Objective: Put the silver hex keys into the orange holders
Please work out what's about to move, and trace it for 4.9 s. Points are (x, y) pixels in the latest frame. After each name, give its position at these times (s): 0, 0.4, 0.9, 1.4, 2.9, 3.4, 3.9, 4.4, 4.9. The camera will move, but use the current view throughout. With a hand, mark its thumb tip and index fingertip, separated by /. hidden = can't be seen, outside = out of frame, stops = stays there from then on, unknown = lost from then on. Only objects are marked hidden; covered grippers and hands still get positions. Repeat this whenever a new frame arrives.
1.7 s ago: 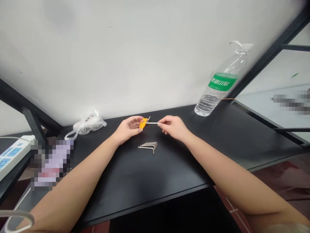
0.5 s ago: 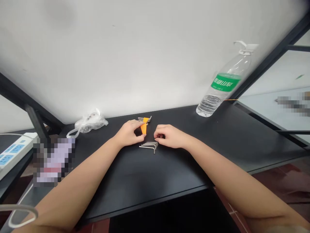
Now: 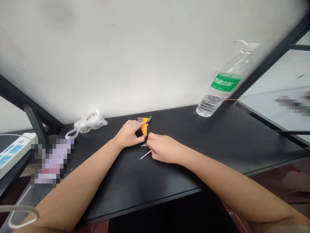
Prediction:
silver hex key: (147, 153) (155, 124) (154, 125) (153, 127) hidden hidden hidden hidden hidden
silver hex key: (144, 146) (144, 146) (144, 146) (144, 146) (149, 145) (153, 135) (152, 127) (149, 130) hidden
right hand: (154, 150)/(153, 151) (160, 126)/(163, 126) (158, 127)/(161, 128) (158, 128)/(161, 129) (155, 146)/(157, 148) (162, 137)/(160, 138) (159, 127)/(158, 127) (153, 130)/(154, 129) (155, 136)/(154, 139)

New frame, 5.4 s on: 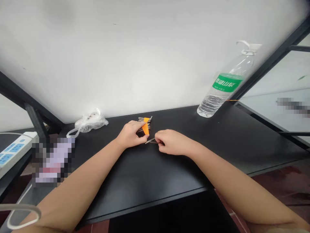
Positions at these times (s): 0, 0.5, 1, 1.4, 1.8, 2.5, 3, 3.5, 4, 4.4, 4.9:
silver hex key: (154, 142) (153, 131) (151, 133) hidden hidden hidden hidden hidden hidden hidden hidden
small silver hex key: (150, 141) (150, 141) (150, 141) (150, 141) (153, 141) (154, 143) (153, 132) (153, 132) (151, 130) hidden hidden
right hand: (162, 145)/(161, 146) (161, 131)/(158, 134) (157, 135)/(155, 134) (157, 140)/(157, 142) (159, 142)/(161, 145) (160, 144)/(162, 147) (161, 133)/(158, 135) (160, 132)/(158, 136) (152, 129)/(154, 129) (152, 137)/(146, 133) (161, 146)/(162, 148)

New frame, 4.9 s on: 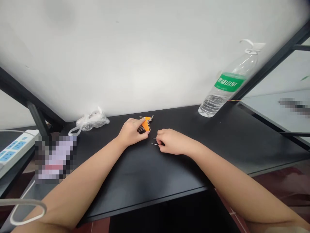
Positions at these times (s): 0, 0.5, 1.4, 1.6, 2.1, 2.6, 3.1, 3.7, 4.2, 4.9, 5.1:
thin silver hex key: (156, 144) (154, 131) (156, 133) (155, 133) (155, 132) (155, 132) hidden hidden hidden hidden hidden
tiny silver hex key: (155, 138) (155, 138) (155, 138) (155, 138) (155, 138) (155, 138) (155, 136) (155, 134) (155, 131) stops
right hand: (163, 145)/(163, 147) (162, 134)/(160, 135) (162, 134)/(162, 137) (162, 134)/(161, 138) (162, 132)/(161, 136) (155, 131)/(157, 130) (156, 138)/(153, 139) (163, 139)/(163, 139) (162, 135)/(159, 136) (160, 133)/(157, 134) (156, 128)/(158, 129)

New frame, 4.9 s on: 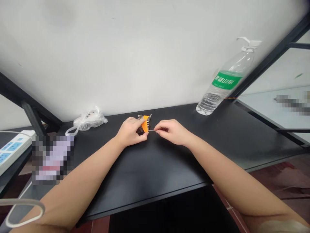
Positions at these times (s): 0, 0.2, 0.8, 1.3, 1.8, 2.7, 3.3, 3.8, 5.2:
orange hex key holder: (145, 127) (147, 127) (145, 126) (148, 131) (149, 131) (147, 131) (147, 132) (146, 133) (145, 137)
left hand: (146, 133)/(148, 122) (147, 133)/(148, 123) (146, 132)/(148, 123) (148, 136)/(149, 130) (149, 137)/(151, 132) (148, 136)/(148, 133) (147, 138)/(147, 133) (147, 135)/(147, 133) (145, 122)/(143, 124)
right hand: (159, 132)/(156, 133) (154, 127)/(156, 127) (152, 131)/(148, 123) (152, 131)/(147, 126) (151, 131)/(147, 124) (150, 133)/(147, 125) (151, 134)/(147, 129) (151, 124)/(149, 112) (144, 123)/(144, 123)

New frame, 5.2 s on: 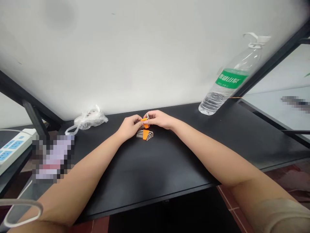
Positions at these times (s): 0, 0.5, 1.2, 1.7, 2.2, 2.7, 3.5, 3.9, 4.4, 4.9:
orange hex key holder: (146, 123) (146, 122) (146, 123) (147, 122) (148, 123) (146, 123) (143, 124) (141, 124) (137, 124) (137, 123)
bunch of silver hex keys: (146, 118) (147, 118) (148, 120) (147, 123) (149, 124) (150, 123) (148, 123) (148, 124) (150, 122) (150, 122)
left hand: (146, 122)/(144, 124) (147, 122)/(146, 122) (147, 129)/(147, 121) (152, 128)/(147, 125) (151, 128)/(149, 122) (149, 129)/(144, 127) (146, 130)/(142, 127) (145, 131)/(140, 128) (141, 129)/(136, 128) (141, 129)/(135, 128)
right hand: (144, 123)/(145, 122) (146, 120)/(149, 120) (145, 121)/(149, 120) (144, 112)/(145, 116) (145, 110)/(147, 115) (143, 112)/(148, 116) (144, 115)/(148, 119) (144, 116)/(148, 120) (148, 116)/(152, 120) (151, 115)/(153, 119)

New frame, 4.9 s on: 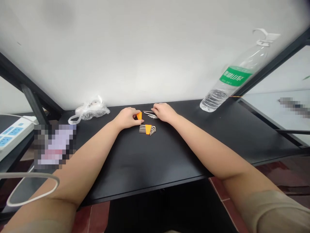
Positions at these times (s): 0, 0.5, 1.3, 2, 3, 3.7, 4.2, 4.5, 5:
left hand: (143, 121)/(137, 120) (143, 121)/(137, 120) (143, 121)/(137, 119) (143, 121)/(137, 120) (143, 121)/(137, 120) (143, 121)/(137, 120) (142, 122)/(140, 118) (144, 129)/(146, 121) (146, 132)/(145, 130)
right hand: (152, 109)/(155, 112) (160, 108)/(158, 107) (166, 120)/(164, 122) (165, 121)/(165, 122) (162, 120)/(156, 116) (160, 121)/(157, 116) (159, 119)/(157, 118) (148, 134)/(149, 128) (152, 133)/(151, 127)

